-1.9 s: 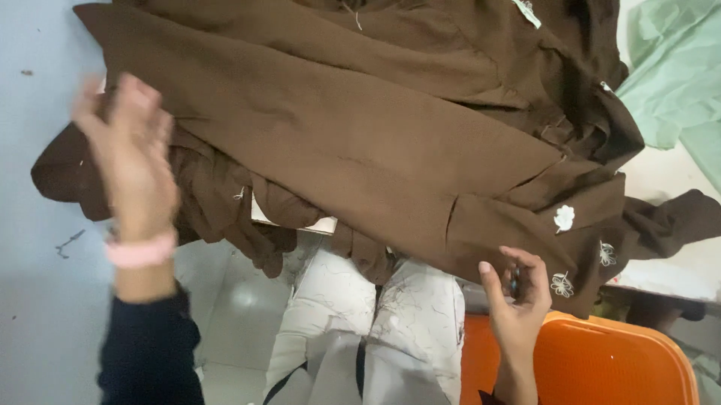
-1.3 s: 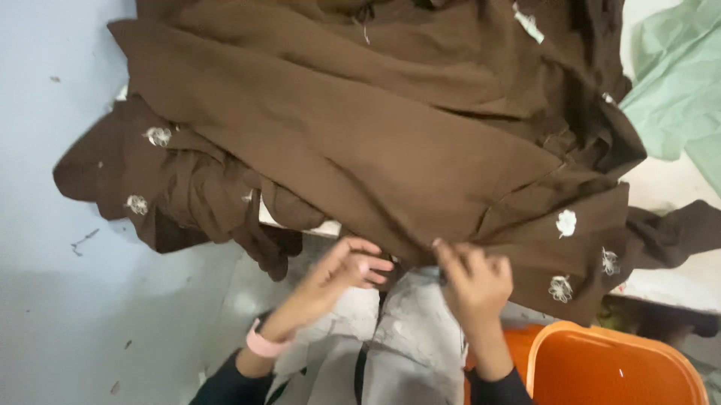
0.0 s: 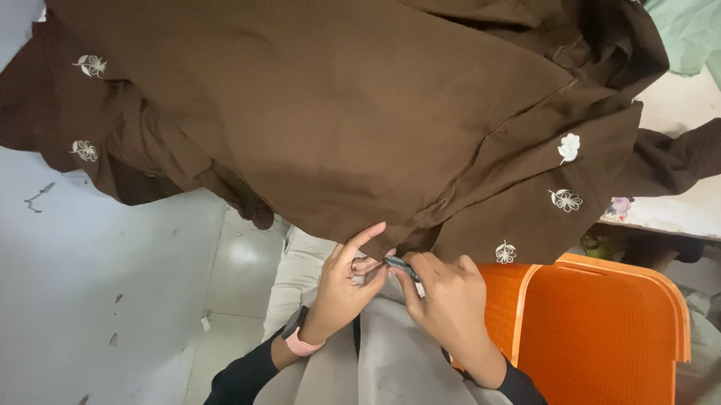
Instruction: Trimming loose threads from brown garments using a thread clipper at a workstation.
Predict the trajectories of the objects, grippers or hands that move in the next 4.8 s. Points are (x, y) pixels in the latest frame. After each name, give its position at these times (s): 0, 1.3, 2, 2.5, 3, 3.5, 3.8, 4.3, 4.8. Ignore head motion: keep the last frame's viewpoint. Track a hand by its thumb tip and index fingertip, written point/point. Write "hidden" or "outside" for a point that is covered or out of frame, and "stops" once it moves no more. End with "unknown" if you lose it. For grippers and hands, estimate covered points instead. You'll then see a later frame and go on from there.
brown garment with white embroidered flowers: (377, 107) (374, 108) (375, 120) (379, 127) (370, 117) (376, 111) stops
black and teal thread clipper: (403, 268) (426, 267) (400, 264) (401, 260) (420, 244) (442, 243) (420, 269) (384, 312) (374, 319)
left hand: (387, 269)/(382, 225) (360, 241)/(358, 204) (367, 249)/(373, 213) (354, 277)/(358, 252) (359, 248)/(359, 250) (352, 234)/(351, 228) (352, 218)/(354, 218) (374, 259)/(358, 226) (253, 248)/(252, 229)
right hand: (399, 265)/(409, 265) (403, 268)/(410, 250) (390, 258)/(389, 254) (386, 249)/(380, 254) (393, 238)/(401, 219) (415, 237)/(426, 223) (400, 260)/(395, 253) (386, 267)/(395, 290) (376, 279)/(392, 311)

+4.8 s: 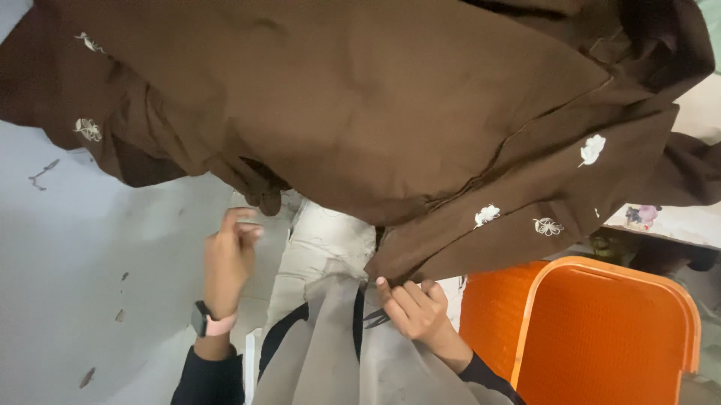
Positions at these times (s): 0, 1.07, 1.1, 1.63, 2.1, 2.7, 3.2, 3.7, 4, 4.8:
brown garment with white embroidered flowers: (394, 101) (386, 104) (386, 104) (385, 106) (385, 106) (383, 105) (379, 112) (373, 112) (374, 113) (367, 117)
black and teal thread clipper: (380, 317) (387, 285) (386, 284) (407, 284) (397, 284) (401, 292) (420, 324) (447, 316) (451, 267) (435, 276)
left hand: (257, 235)/(258, 216) (368, 278)/(357, 287) (367, 277)/(357, 286) (369, 275)/(357, 275) (370, 275)/(360, 263) (373, 279)/(361, 268) (410, 269)/(404, 245) (410, 262)/(402, 238) (403, 269)/(399, 236) (400, 271)/(400, 237)
right hand: (383, 276)/(399, 311) (387, 283)/(387, 281) (387, 284)/(387, 280) (397, 284)/(398, 279) (396, 281)/(395, 281) (387, 293)/(396, 283) (398, 318)/(409, 301) (428, 307)/(437, 287) (455, 271)/(456, 255) (458, 287)/(435, 271)

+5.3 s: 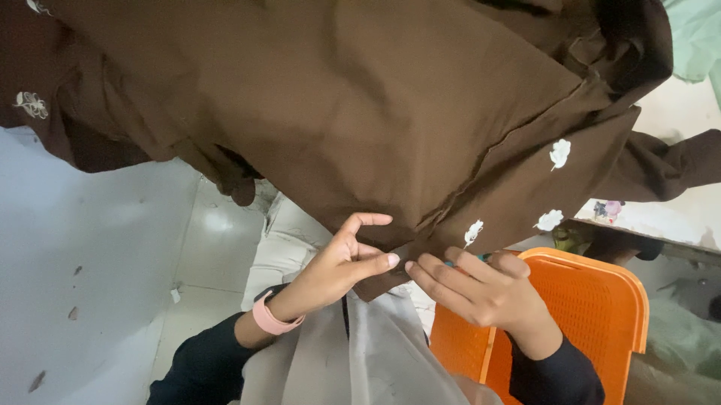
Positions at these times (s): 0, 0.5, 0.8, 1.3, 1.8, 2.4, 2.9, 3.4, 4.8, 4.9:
brown garment with white embroidered flowers: (355, 101) (356, 101) (365, 102) (377, 108) (373, 112) (360, 107) (356, 91) (361, 90) (354, 93) (349, 90)
black and teal thread clipper: (434, 263) (431, 265) (413, 281) (424, 306) (455, 251) (455, 249) (519, 210) (552, 187) (471, 157) (463, 156)
left hand: (388, 264)/(386, 224) (393, 259)/(394, 233) (397, 265)/(402, 251) (425, 257)/(421, 262) (417, 256)/(415, 278) (412, 257)/(401, 270) (392, 249)/(379, 255) (365, 247)/(369, 250) (319, 239)/(329, 231) (311, 239)/(317, 232)
right hand: (430, 277)/(416, 272) (426, 268)/(415, 272) (419, 280)/(417, 271) (426, 300)/(420, 274) (473, 242)/(464, 240) (459, 243)/(461, 240) (505, 193)/(503, 185) (558, 181)/(558, 180) (470, 144)/(464, 138) (474, 149)/(460, 141)

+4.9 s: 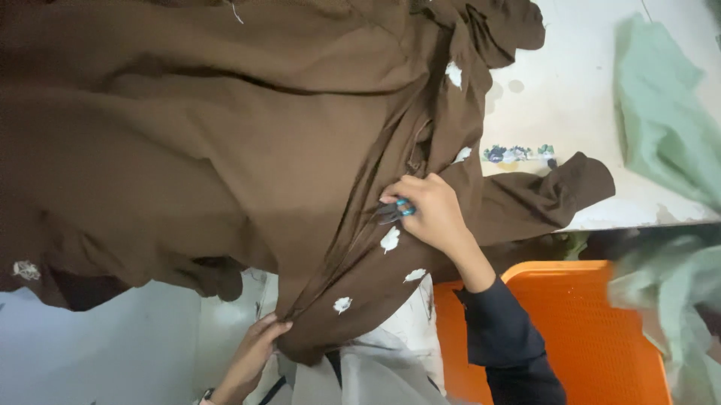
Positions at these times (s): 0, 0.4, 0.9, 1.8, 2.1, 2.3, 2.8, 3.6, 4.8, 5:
brown garment with white embroidered flowers: (276, 189) (277, 189) (280, 187) (276, 184) (275, 183) (275, 183) (273, 178) (261, 176) (253, 177) (252, 176)
black and teal thread clipper: (395, 210) (454, 209) (433, 222) (405, 216) (386, 216) (386, 212) (423, 189) (442, 272) (441, 267) (460, 266)
left hand: (290, 320)/(299, 310) (273, 334)/(255, 341) (379, 211)/(372, 208) (363, 193)/(361, 195) (366, 200)/(361, 194) (370, 200)/(366, 202) (387, 154)/(403, 157) (413, 251)/(382, 243) (404, 258)/(369, 237) (403, 263)/(374, 238)
right hand: (403, 202)/(388, 199) (428, 206)/(436, 186) (414, 227)/(423, 210) (391, 221)/(413, 203) (380, 221)/(397, 201) (381, 221)/(397, 201) (411, 197)/(415, 179) (419, 243)/(419, 242) (435, 270)/(432, 260) (428, 260)/(431, 244)

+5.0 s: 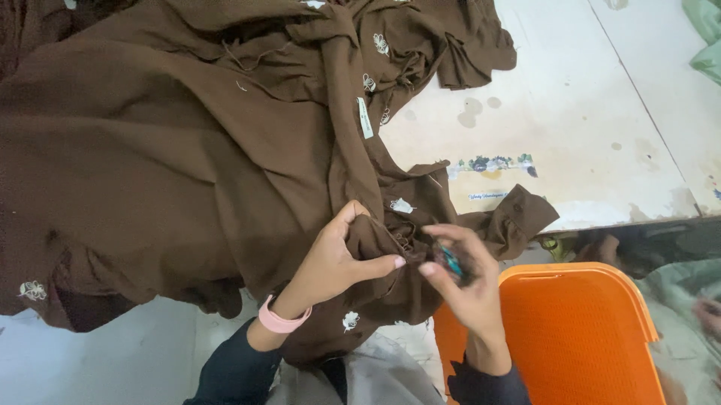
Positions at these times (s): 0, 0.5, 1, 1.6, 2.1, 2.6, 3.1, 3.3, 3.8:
brown garment with white embroidered flowers: (257, 186) (261, 186) (256, 186) (254, 188) (253, 189) (252, 190) (250, 196) (246, 196) (270, 191)
black and teal thread clipper: (451, 262) (427, 282) (436, 263) (412, 264) (410, 268) (399, 261) (366, 328) (360, 340) (483, 290)
left hand: (398, 261)/(371, 239) (405, 255)/(374, 238) (385, 250)/(361, 233) (388, 258)/(355, 244) (385, 261)/(351, 249) (382, 260)/(347, 250) (333, 284)/(335, 307) (327, 293)/(316, 306) (339, 307)/(330, 286)
right hand: (421, 258)/(423, 243) (419, 252)/(417, 248) (418, 266)/(431, 252) (409, 264)/(421, 256) (404, 267)/(417, 256) (401, 266)/(410, 261) (377, 296)/(387, 312) (369, 307)/(382, 328) (465, 257)/(472, 267)

